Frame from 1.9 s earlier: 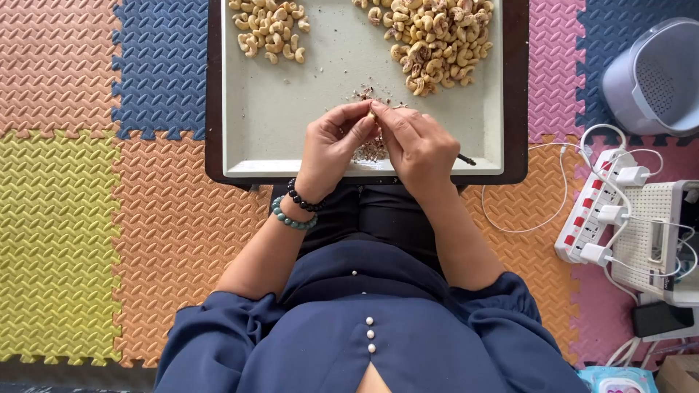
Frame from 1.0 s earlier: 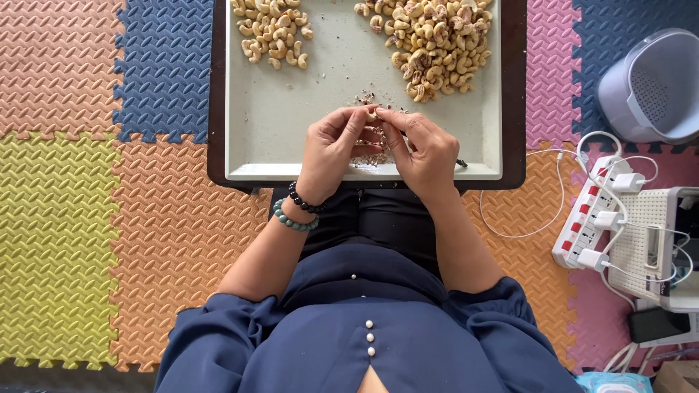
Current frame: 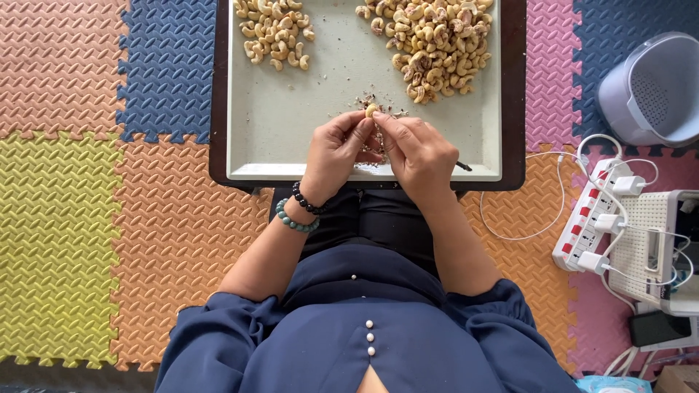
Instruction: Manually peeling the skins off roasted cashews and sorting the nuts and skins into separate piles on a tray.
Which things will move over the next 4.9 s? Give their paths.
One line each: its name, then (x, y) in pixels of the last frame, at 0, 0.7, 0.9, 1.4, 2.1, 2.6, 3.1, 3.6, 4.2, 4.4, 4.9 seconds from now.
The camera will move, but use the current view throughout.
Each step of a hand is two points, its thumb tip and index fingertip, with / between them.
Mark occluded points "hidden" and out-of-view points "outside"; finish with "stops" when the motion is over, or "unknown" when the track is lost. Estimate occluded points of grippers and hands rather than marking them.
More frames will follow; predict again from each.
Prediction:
cashew nut: hidden hidden hidden (370, 84) (369, 104) (369, 105) (372, 111) stops
left hand: (366, 121)/(373, 111) (336, 19)/(355, 9) (358, 20)/(362, 17) (366, 94)/(372, 77) (363, 111)/(364, 95) (368, 114)/(366, 99) (366, 115)/(369, 105) (369, 119)/(367, 98) stops
right hand: (385, 127)/(376, 117) (387, 124)/(384, 113) (387, 124)/(384, 112) (395, 112)/(394, 97) (381, 118)/(372, 110) (384, 117)/(375, 110) (388, 114)/(379, 109) (383, 121)/(377, 104) (380, 120)/(376, 102) stops

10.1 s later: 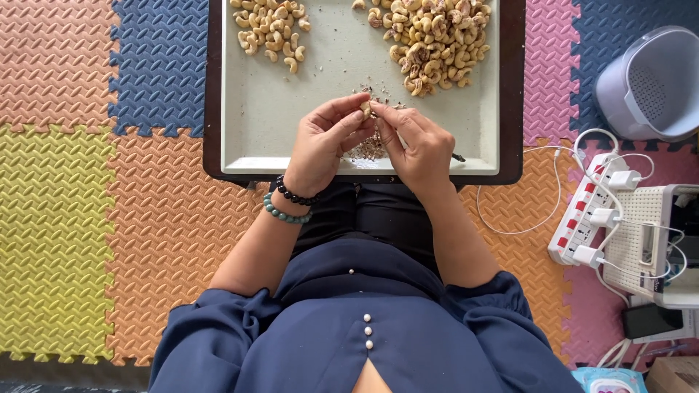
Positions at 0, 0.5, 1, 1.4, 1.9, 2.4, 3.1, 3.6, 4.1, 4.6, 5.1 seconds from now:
cashew nut: (366, 109) (367, 107) (366, 111) (367, 109) (368, 109) (367, 107) (368, 108) (369, 111) (366, 112) (363, 114) (346, 86)
left hand: (359, 115)/(364, 96) (359, 113)/(361, 96) (359, 109)/(364, 98) (359, 111)/(365, 97) (358, 107)/(366, 97) (364, 117)/(368, 101) (364, 118)/(368, 102) (370, 120)/(366, 99) (369, 119)/(368, 99) (363, 123)/(368, 110) (332, 3)/(335, 3)

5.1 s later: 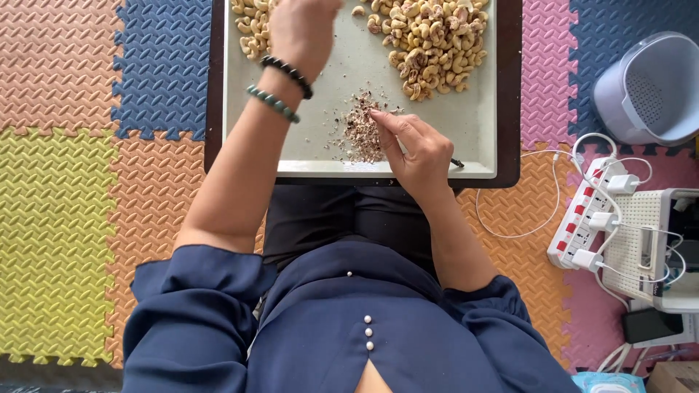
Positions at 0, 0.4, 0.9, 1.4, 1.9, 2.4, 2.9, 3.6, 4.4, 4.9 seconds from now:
cashew nut: (346, 87) (332, 64) (312, 30) stops
cashew nut: (358, 11) (361, 9) (368, 100) (366, 102) (366, 104) stops
left hand: (332, 3)/(335, 3) (360, 18)/(366, 7) (368, 108)/(368, 90) (370, 112)/(365, 90) (372, 114)/(364, 95) (362, 113)/(362, 97) (359, 109)/(358, 96) stops
right hand: (379, 125)/(375, 112) (391, 114)/(391, 96) (385, 113)/(378, 102) (380, 116)/(371, 107) (381, 114)/(372, 107) (375, 115)/(368, 111) (372, 115)/(366, 110) (380, 107)/(370, 101) (374, 115)/(366, 109) (375, 110)/(369, 106)

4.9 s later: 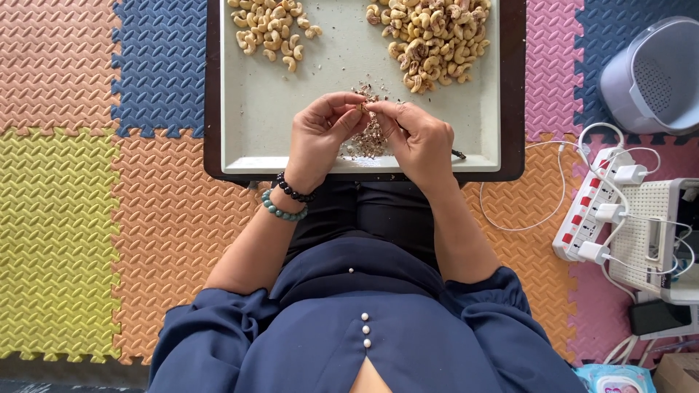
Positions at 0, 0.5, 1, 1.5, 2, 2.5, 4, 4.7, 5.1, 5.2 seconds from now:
cashew nut: hidden hidden hidden hidden hidden hidden (372, 86) (367, 106) stops
left hand: (357, 110)/(359, 98) (358, 107)/(360, 100) (350, 107)/(355, 92) (355, 109)/(357, 95) (364, 113)/(360, 99) (352, 105)/(353, 90) (366, 97)/(370, 75) (372, 120)/(369, 93) (376, 118)/(370, 99) (375, 121)/(369, 100)
right hand: (377, 111)/(370, 107) (376, 112)/(369, 107) (371, 115)/(366, 104) (372, 116)/(364, 106) (374, 113)/(366, 106) (380, 111)/(373, 101) (386, 107)/(382, 83) (377, 114)/(371, 93) stops

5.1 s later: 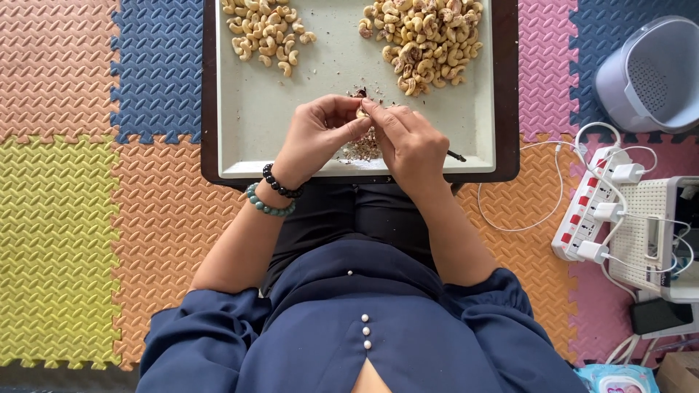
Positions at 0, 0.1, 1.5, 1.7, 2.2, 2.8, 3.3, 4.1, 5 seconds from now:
left hand: (371, 121)/(365, 103) (371, 124)/(364, 103) (365, 120)/(358, 98) (362, 120)/(358, 97) (345, 102)/(352, 93) (346, 105)/(352, 97) stops

